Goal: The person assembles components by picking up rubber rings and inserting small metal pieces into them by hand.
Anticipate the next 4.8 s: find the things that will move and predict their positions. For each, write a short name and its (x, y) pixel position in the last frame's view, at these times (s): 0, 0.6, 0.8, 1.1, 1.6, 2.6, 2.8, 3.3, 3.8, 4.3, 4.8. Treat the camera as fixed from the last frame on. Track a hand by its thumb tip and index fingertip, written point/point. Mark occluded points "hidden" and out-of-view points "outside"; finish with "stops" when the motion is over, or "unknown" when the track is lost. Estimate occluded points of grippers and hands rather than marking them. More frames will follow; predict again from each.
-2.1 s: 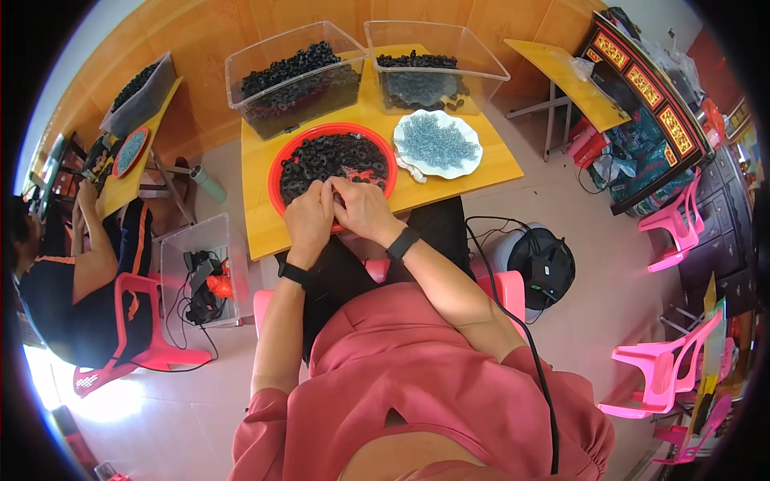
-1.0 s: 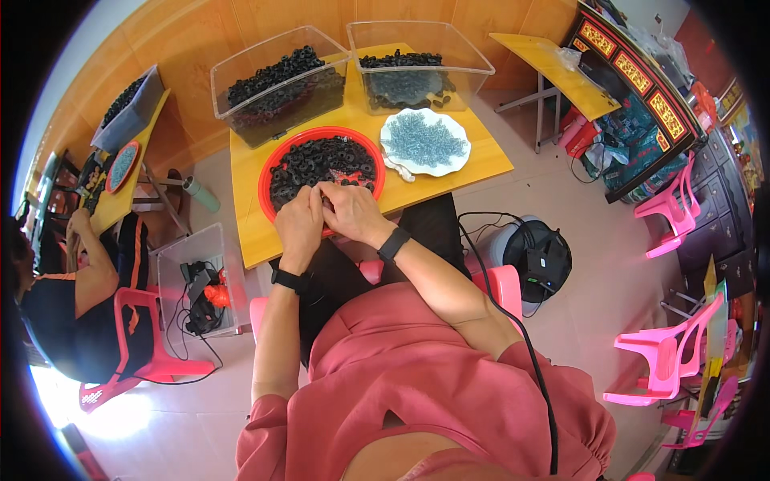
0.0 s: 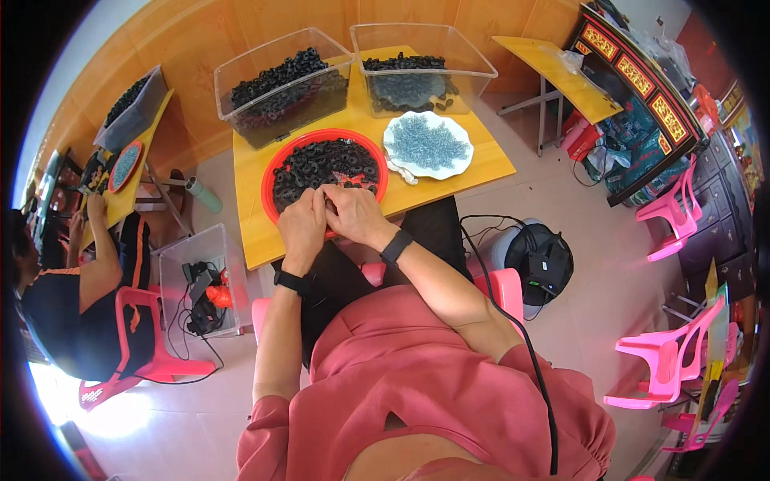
black rubber ring: (330, 204) (330, 203) (329, 204) (329, 204) (330, 205) (327, 206) (327, 206) (325, 186) hidden hidden hidden
right hand: (323, 205)/(327, 197) (323, 204)/(327, 197) (323, 204)/(327, 198) (323, 204)/(327, 198) (322, 204)/(325, 198) (319, 205)/(322, 197) (319, 205)/(322, 197) (321, 198)/(324, 180) (337, 153)/(331, 142) (340, 184)/(346, 187) (339, 213)/(361, 222)

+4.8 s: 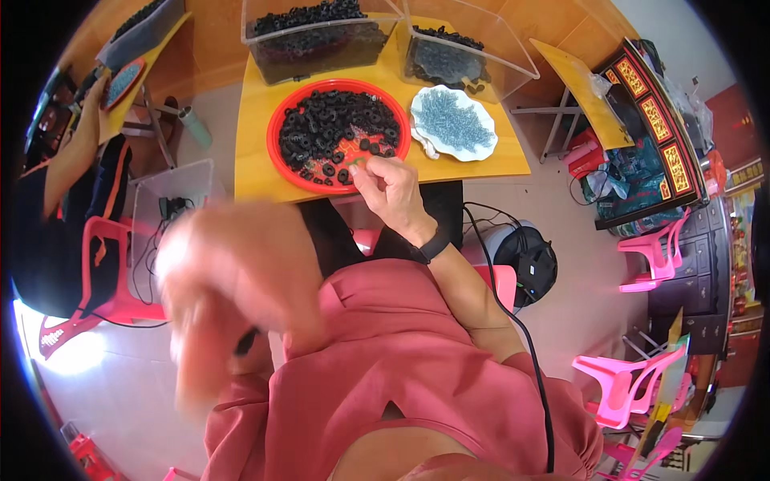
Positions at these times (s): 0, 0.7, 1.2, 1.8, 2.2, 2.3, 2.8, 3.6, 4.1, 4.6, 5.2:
left hand: (220, 367)/(286, 322) outside outside outside (107, 251)/(152, 255) (203, 116)/(234, 132) (313, 117)/(311, 126) unknown
right hand: (355, 171)/(375, 185) (342, 199)/(366, 212) (334, 202)/(362, 215) (333, 206)/(359, 217) (337, 198)/(362, 212) (351, 184)/(375, 201) (396, 100)/(396, 98) (376, 129)/(378, 120) (378, 132)/(376, 125) (369, 137)/(369, 132) (364, 137)/(363, 126)

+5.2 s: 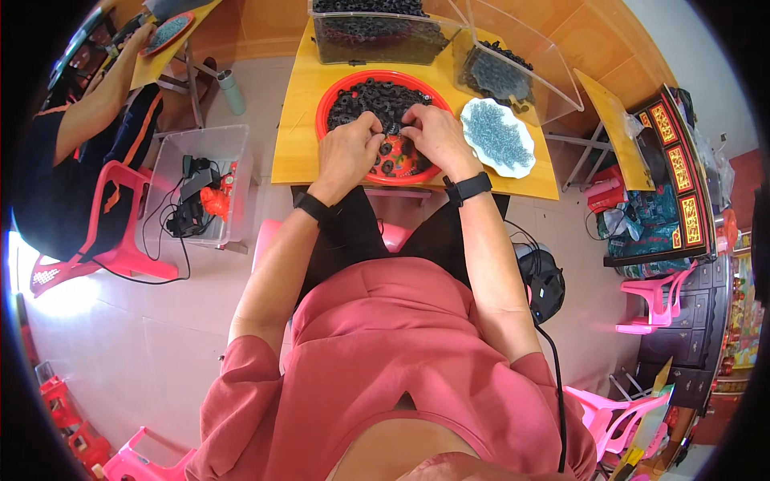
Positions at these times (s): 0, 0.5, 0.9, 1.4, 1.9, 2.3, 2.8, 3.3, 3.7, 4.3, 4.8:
small tangled metal pieces: hidden hidden (391, 125) (396, 130) (412, 137) (414, 135) (409, 139) (415, 128) (419, 126) (415, 124) (404, 125)
left hand: (380, 138)/(373, 131) (380, 138)/(374, 130) (384, 128)/(382, 129) (390, 134)/(388, 128) (371, 144)/(371, 140) (364, 147)/(368, 144) (386, 146)/(388, 136) (406, 137)/(403, 132) (407, 129)/(409, 127) (405, 127)/(406, 125) (394, 126)/(396, 124)
right hand: (409, 133)/(410, 122) (396, 137)/(397, 123) (394, 134)/(396, 118) (401, 132)/(399, 134) (416, 136)/(418, 134) (419, 135)/(419, 134) (415, 139)/(416, 139) (420, 130)/(410, 135) (424, 127)/(413, 135) (418, 130)/(412, 130) (409, 129)/(401, 135)

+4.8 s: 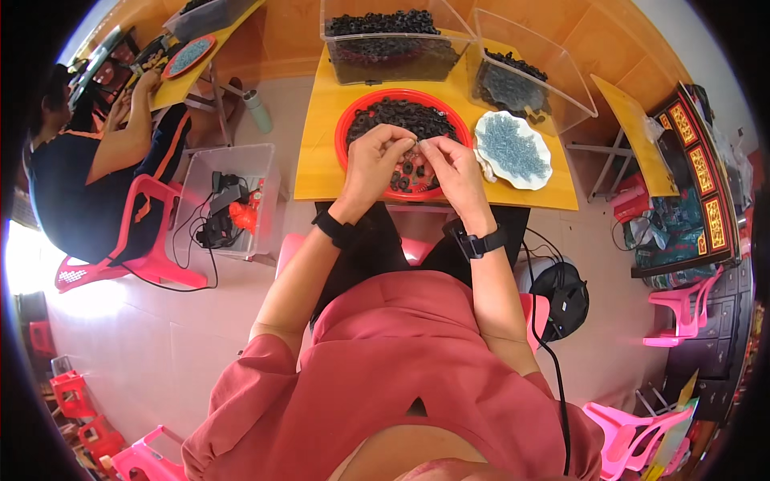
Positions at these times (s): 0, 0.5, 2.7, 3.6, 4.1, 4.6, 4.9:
left hand: (408, 143)/(411, 141) (400, 137)/(403, 137) (395, 148)/(395, 145) (393, 135)/(400, 134) (396, 137)/(402, 140) (403, 146)/(402, 144) (397, 142)/(397, 140)
right hand: (422, 145)/(416, 151) (424, 152)/(423, 150) (429, 149)/(432, 139) (438, 153)/(437, 148) (430, 159)/(433, 151) (413, 149)/(417, 145) (414, 143)/(416, 141)

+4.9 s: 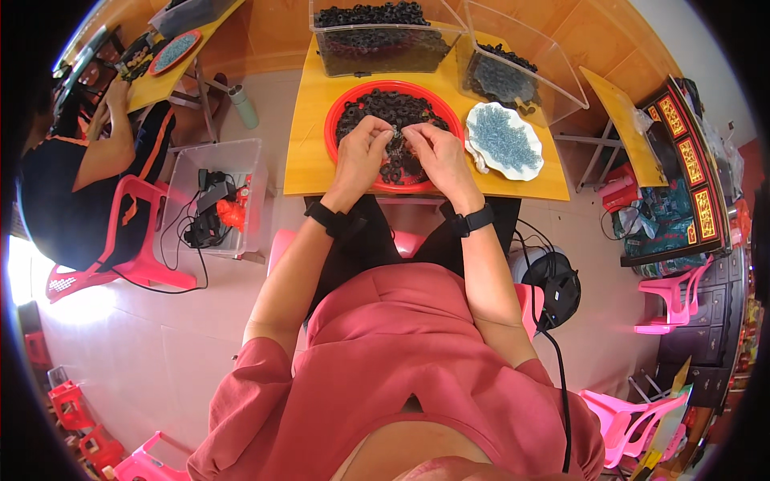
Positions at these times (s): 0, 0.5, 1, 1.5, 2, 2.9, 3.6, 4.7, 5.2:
small tangled metal pieces: (397, 132) (399, 133) (393, 133) (394, 133) (395, 134) (395, 134) (411, 129) (414, 129) (407, 129)
left hand: (389, 134)/(388, 133) (390, 135)/(388, 134) (387, 132)/(384, 135) (387, 130)/(382, 136) (388, 128)/(383, 137) (387, 126)/(390, 143) (406, 134)/(400, 139) (403, 134)/(402, 137) (402, 126)/(406, 143)
right hand: (406, 136)/(408, 134) (405, 138)/(402, 136) (402, 134)/(401, 141) (403, 140)/(402, 136) (403, 140)/(406, 134) (402, 136)/(410, 135) (415, 128)/(408, 148) (418, 133)/(418, 148) (415, 136)/(414, 132)

